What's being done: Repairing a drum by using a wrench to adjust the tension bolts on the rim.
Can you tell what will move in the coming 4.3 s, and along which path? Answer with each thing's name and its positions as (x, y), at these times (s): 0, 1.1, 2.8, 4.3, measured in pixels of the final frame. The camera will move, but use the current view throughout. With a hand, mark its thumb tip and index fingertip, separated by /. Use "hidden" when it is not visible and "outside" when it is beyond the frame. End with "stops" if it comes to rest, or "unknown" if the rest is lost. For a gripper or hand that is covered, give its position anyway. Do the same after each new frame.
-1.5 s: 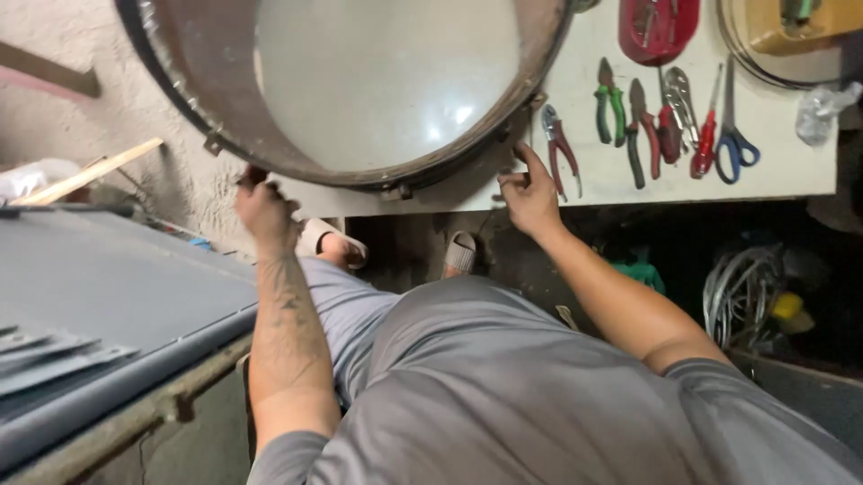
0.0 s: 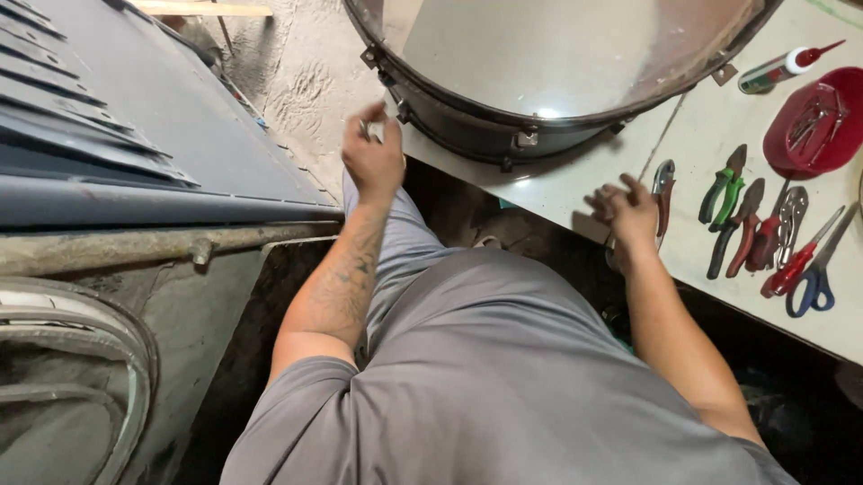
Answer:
black drum with clear head: (553, 65) (553, 65) (550, 22) outside
small steel wrench: (369, 131) (375, 49) hidden hidden
metal tension bolt: hidden hidden (543, 199) (709, 192)
left hand: (392, 124)/(384, 105) (372, 61)/(360, 64) outside (547, 200)/(543, 180)
right hand: (608, 193)/(624, 176) (543, 215)/(543, 198) (539, 208)/(528, 190) (728, 174)/(721, 179)

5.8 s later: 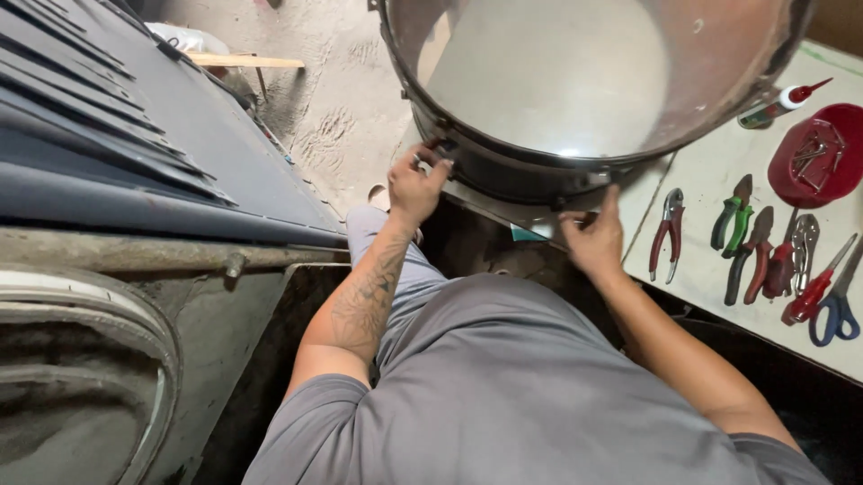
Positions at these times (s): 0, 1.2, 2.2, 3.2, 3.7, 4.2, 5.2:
black drum with clear head: (580, 84) (532, 80) (565, 113) (570, 90) (570, 90) (570, 90) (549, 48)
small steel wrench: (422, 166) (429, 190) (401, 134) (382, 129) (371, 113) (559, 219) (422, 154)
metal tension bolt: hidden hidden (410, 110) (407, 106) (410, 98) (588, 225) hidden
left hand: (447, 165)/(441, 167) (450, 190)/(439, 174) (415, 121)/(413, 123) (409, 114)/(406, 100) (413, 101)/(408, 97) (590, 227)/(587, 201) (441, 157)/(434, 142)
right hand: (565, 221)/(618, 190) (666, 123)/(676, 128) (574, 216)/(616, 190) (571, 221)/(609, 197) (576, 226)/(607, 198) (603, 206)/(564, 201) (569, 221)/(606, 196)

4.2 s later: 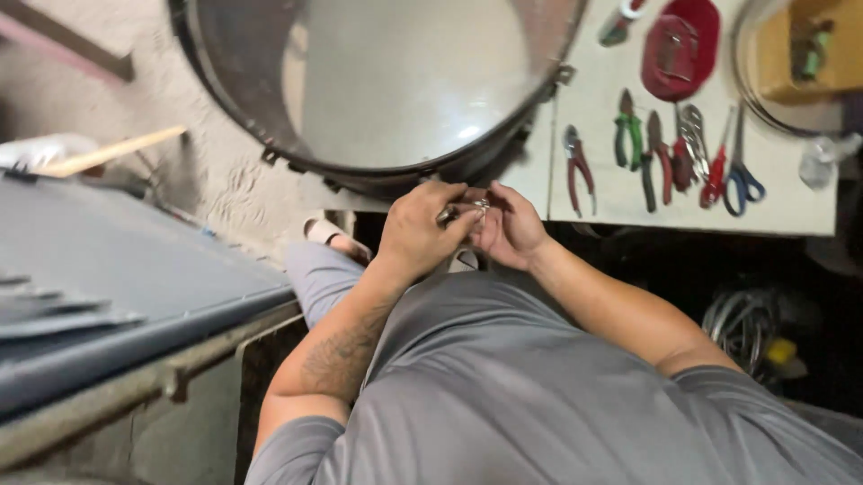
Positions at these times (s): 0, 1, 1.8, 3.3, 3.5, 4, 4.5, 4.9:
black drum with clear head: (378, 78) (372, 50) (392, 96) (422, 91) (424, 80) (424, 76) (408, 105) (382, 116)
small steel wrench: (446, 216) (307, 191) (403, 207) (245, 175) (208, 126) (251, 129) (235, 166) (334, 206)
left hand: (477, 213)/(465, 188) (329, 186)/(314, 175) (423, 190)/(408, 193) (265, 169)/(259, 156) (234, 129)/(200, 100) (268, 127)/(258, 106) (263, 154)/(251, 141) (353, 188)/(348, 193)
right hand: (491, 179)/(456, 188) (473, 201)/(498, 163) (543, 122)/(574, 89) (467, 167)/(491, 174) (488, 163)/(518, 179) (492, 151)/(514, 159) (527, 150)/(532, 141) (500, 167)/(504, 154)

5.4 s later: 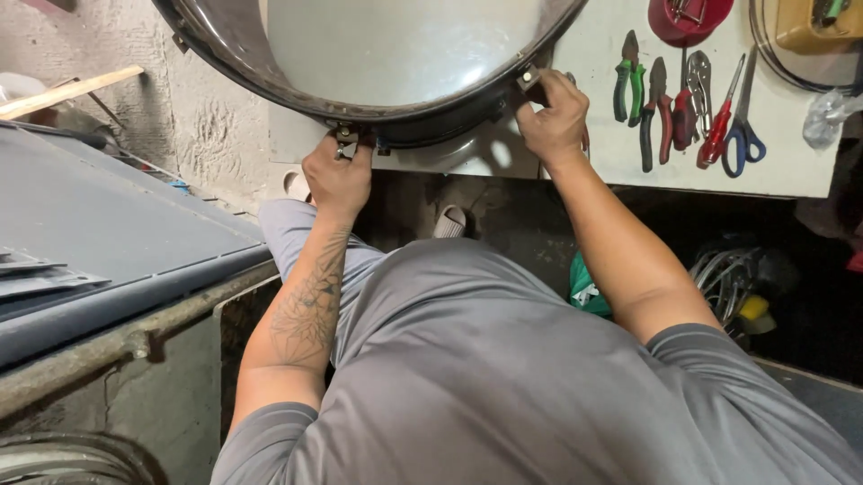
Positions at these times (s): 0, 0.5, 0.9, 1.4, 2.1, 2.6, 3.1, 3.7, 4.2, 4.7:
black drum with clear head: (375, 57) (372, 55) (368, 55) (367, 58) (365, 55) (363, 54) (355, 49) (349, 48) (344, 36) (344, 36)
small steel wrench: (343, 152) (340, 152) (340, 153) (342, 154) (342, 155) (341, 157) (354, 163) (371, 168) (359, 167) (349, 188)
left hand: (366, 138)/(343, 166) (361, 144)/(348, 162) (360, 145)/(350, 157) (365, 141)/(354, 141) (368, 139)/(353, 137) (369, 140)/(355, 139) (383, 156)/(372, 154) (397, 166)/(381, 163) (389, 168)/(376, 163) (372, 181)/(367, 178)
right hand: (524, 92)/(528, 71) (530, 88)/(532, 79) (520, 86)/(535, 64) (528, 69)/(533, 74) (535, 65)/(542, 67) (532, 99)/(560, 54) (526, 96)/(562, 57) (530, 80)/(539, 68) (663, 52)/(662, 56) unknown

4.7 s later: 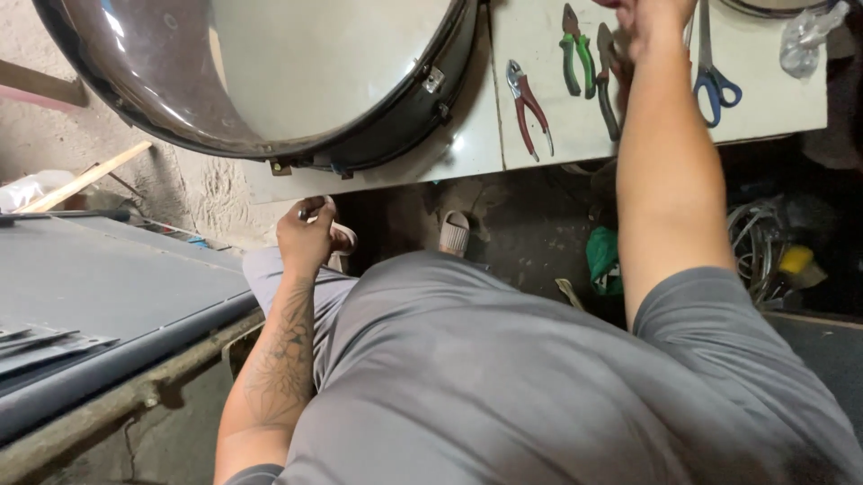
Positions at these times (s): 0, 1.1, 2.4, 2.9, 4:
black drum with clear head: (263, 70) (288, 95) (338, 97) (326, 109) (302, 107)
small steel wrench: (307, 216) (194, 175) (251, 209) (258, 205) (247, 204)
left hand: (327, 206)/(324, 203) (163, 138)/(137, 112) (261, 187)/(251, 172) (264, 184)/(262, 183) (266, 201)/(236, 168)

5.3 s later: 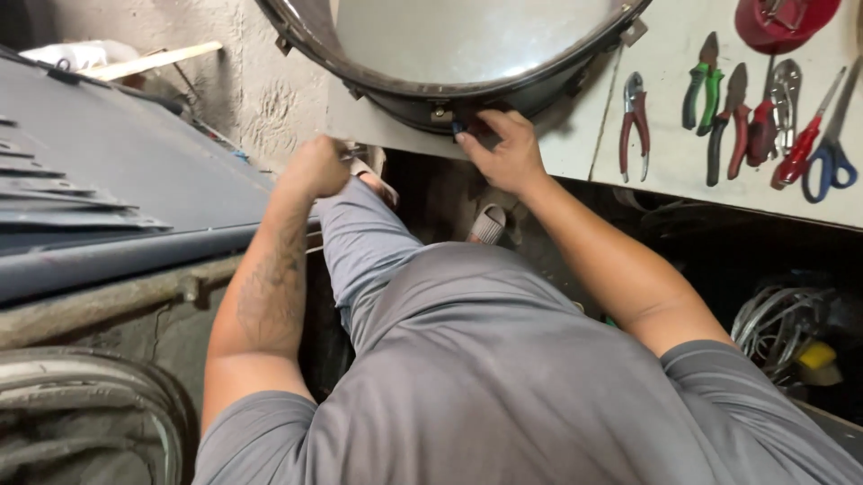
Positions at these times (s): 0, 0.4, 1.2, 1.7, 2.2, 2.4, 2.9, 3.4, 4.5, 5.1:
black drum with clear head: (456, 54) (463, 61) (469, 53) (474, 44) (471, 25) (470, 21) outside (508, 42) (512, 42) (518, 36)
small steel wrench: (351, 152) (421, 125) (426, 161) (428, 134) (317, 145) (317, 128) (298, 60) (350, 138) (372, 111) (429, 152)
metal tension bolt: (440, 113) (440, 113) (439, 115) (442, 121) (450, 157) (450, 157) (450, 157) (450, 157) (391, 107) (403, 112)
left hand: (347, 163)/(345, 157) (418, 134)/(422, 128) (432, 137)/(434, 135) (427, 138)/(429, 133) (300, 115)/(314, 99) (293, 88)/(311, 78) (274, 25)/(291, 22) (354, 150)/(352, 133) (373, 112)/(367, 120) (426, 138)/(431, 133)
right hand: (461, 137)/(473, 119) (450, 121)/(453, 125) (458, 115)/(459, 132) (457, 124)/(463, 142) (467, 167)/(476, 172) (456, 165)/(469, 174) (435, 146)/(428, 140) (420, 152)/(447, 158) (420, 147)/(460, 172) (444, 152)/(454, 147)

